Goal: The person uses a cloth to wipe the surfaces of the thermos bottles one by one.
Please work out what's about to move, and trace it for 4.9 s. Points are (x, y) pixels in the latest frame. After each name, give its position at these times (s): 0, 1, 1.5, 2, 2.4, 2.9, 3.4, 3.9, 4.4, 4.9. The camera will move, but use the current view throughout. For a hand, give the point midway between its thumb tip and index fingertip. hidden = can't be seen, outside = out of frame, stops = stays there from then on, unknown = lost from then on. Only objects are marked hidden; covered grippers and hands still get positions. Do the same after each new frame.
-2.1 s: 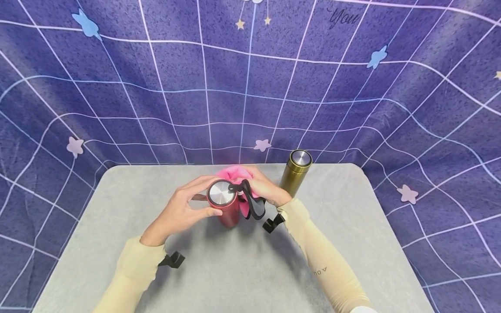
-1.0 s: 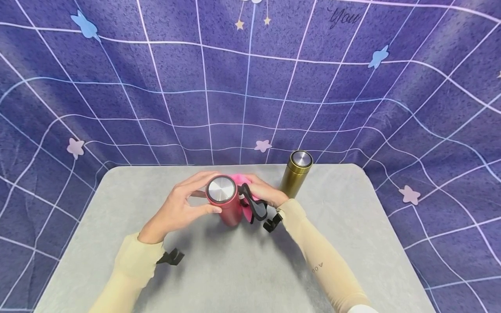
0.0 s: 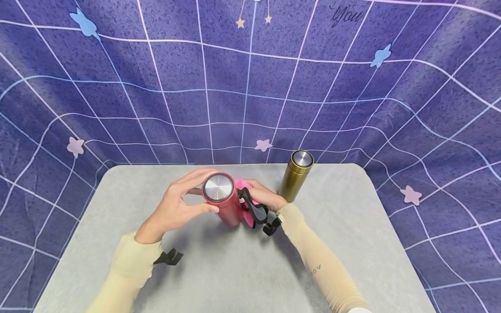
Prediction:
red thermos bottle: (225, 203) (224, 205) (222, 205) (222, 206) (222, 208) (223, 210) (219, 204) (221, 180) (220, 173) (221, 174)
pink and grey cloth with black trim: (248, 202) (247, 200) (247, 202) (244, 205) (244, 209) (241, 212) (238, 209) (235, 204) (233, 200) (232, 201)
left hand: (214, 192) (215, 185) (214, 183) stops
right hand: (229, 191) (227, 187) (230, 188) (232, 192) (234, 194) (233, 199) (223, 210) (207, 217) (204, 212) (205, 221)

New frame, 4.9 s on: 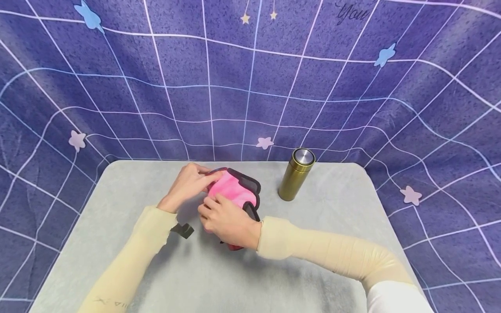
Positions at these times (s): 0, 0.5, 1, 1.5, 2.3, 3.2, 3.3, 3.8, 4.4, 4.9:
red thermos bottle: (222, 170) (220, 178) (221, 191) (221, 196) (220, 197) (220, 198) (220, 198) (218, 190) (215, 181) (214, 181)
pink and grey cloth with black trim: (233, 197) (232, 209) (231, 219) (232, 226) (232, 231) (234, 231) (239, 229) (256, 214) stops
left hand: (215, 176) (214, 178) (211, 174) (206, 167) (205, 167) (204, 167) (205, 168) (206, 162) (208, 167) (209, 170)
right hand: (206, 217) (210, 237) (213, 249) (216, 257) (214, 259) (226, 230) (230, 224) (249, 200) stops

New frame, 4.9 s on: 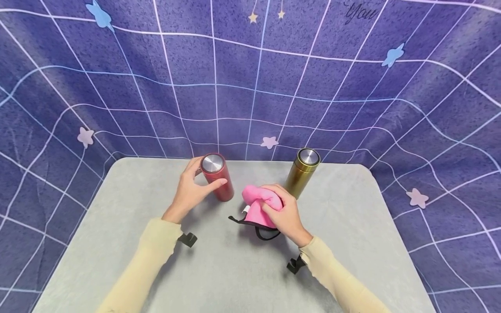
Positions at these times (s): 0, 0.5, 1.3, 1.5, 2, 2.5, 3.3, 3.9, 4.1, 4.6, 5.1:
red thermos bottle: (219, 179) (220, 178) (220, 177) (221, 178) (222, 180) (223, 184) (223, 186) (222, 184) (221, 181) (218, 179) (216, 169)
pink and grey cloth with black trim: (261, 210) (260, 207) (259, 195) (257, 188) (252, 175) (245, 173) (242, 177) (241, 177) (240, 178) (242, 174) (243, 172)
left hand: (214, 169) (216, 173) (216, 177) (217, 178) (218, 181) (220, 182) (220, 180) (220, 183) (221, 182) (218, 182) (216, 181)
right hand: (254, 196) (255, 194) (255, 182) (253, 175) (247, 162) (236, 161) (231, 169) (233, 172) (231, 175) (227, 181) (219, 185)

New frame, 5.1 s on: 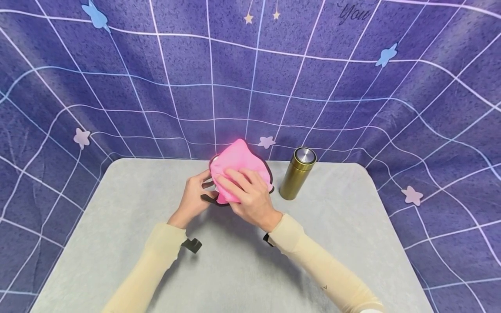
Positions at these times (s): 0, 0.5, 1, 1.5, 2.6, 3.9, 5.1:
red thermos bottle: (213, 169) hidden hidden hidden hidden (222, 188) (204, 183)
pink and grey cloth with black trim: (240, 171) (238, 169) (235, 168) (232, 170) (235, 179) (243, 175) (257, 199)
left hand: (213, 181) (211, 183) (213, 189) (214, 189) (225, 188) (221, 187) (201, 189)
right hand: (216, 184) (211, 182) (208, 182) (209, 181) (213, 168) (235, 157) (255, 180)

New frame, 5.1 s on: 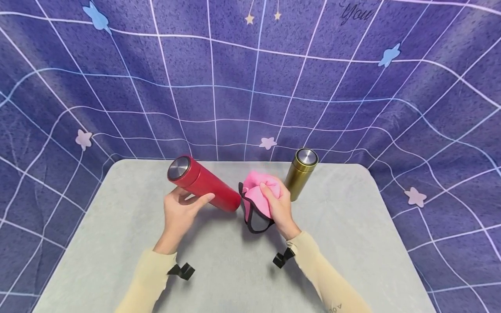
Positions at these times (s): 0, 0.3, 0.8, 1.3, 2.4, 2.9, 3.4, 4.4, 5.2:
red thermos bottle: (205, 184) (198, 183) (193, 184) (191, 183) (192, 185) (194, 187) (199, 191) (202, 191) (204, 192)
pink and grey cloth with black trim: (258, 200) (254, 201) (241, 200) (239, 200) (242, 197) (240, 198) (240, 202) hidden (244, 214)
left hand: (202, 190) (194, 187) (188, 187) (186, 185) (187, 189) (191, 193) (197, 196) stops
right hand: (256, 181) (251, 182) (237, 182) (235, 182) (237, 175) (239, 176) (239, 180) unknown

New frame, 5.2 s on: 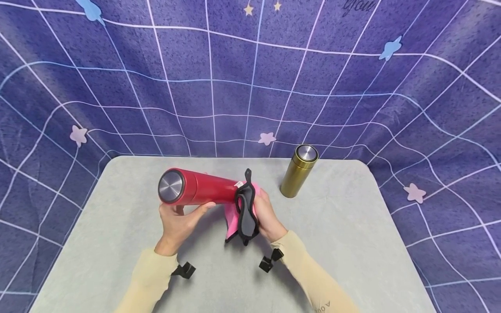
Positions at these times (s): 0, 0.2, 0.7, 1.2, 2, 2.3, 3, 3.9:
red thermos bottle: (204, 189) (203, 189) (204, 188) (205, 183) (212, 176) (213, 173) stops
pink and grey cloth with black trim: (243, 210) (245, 211) (248, 208) (252, 207) (276, 223) (287, 224) (313, 222) (340, 186)
left hand: (200, 193) (199, 194) (199, 193) (201, 191) (210, 175) stops
right hand: (236, 187) (236, 187) (237, 184) (245, 187) (271, 200) (282, 201) (310, 199) (337, 167)

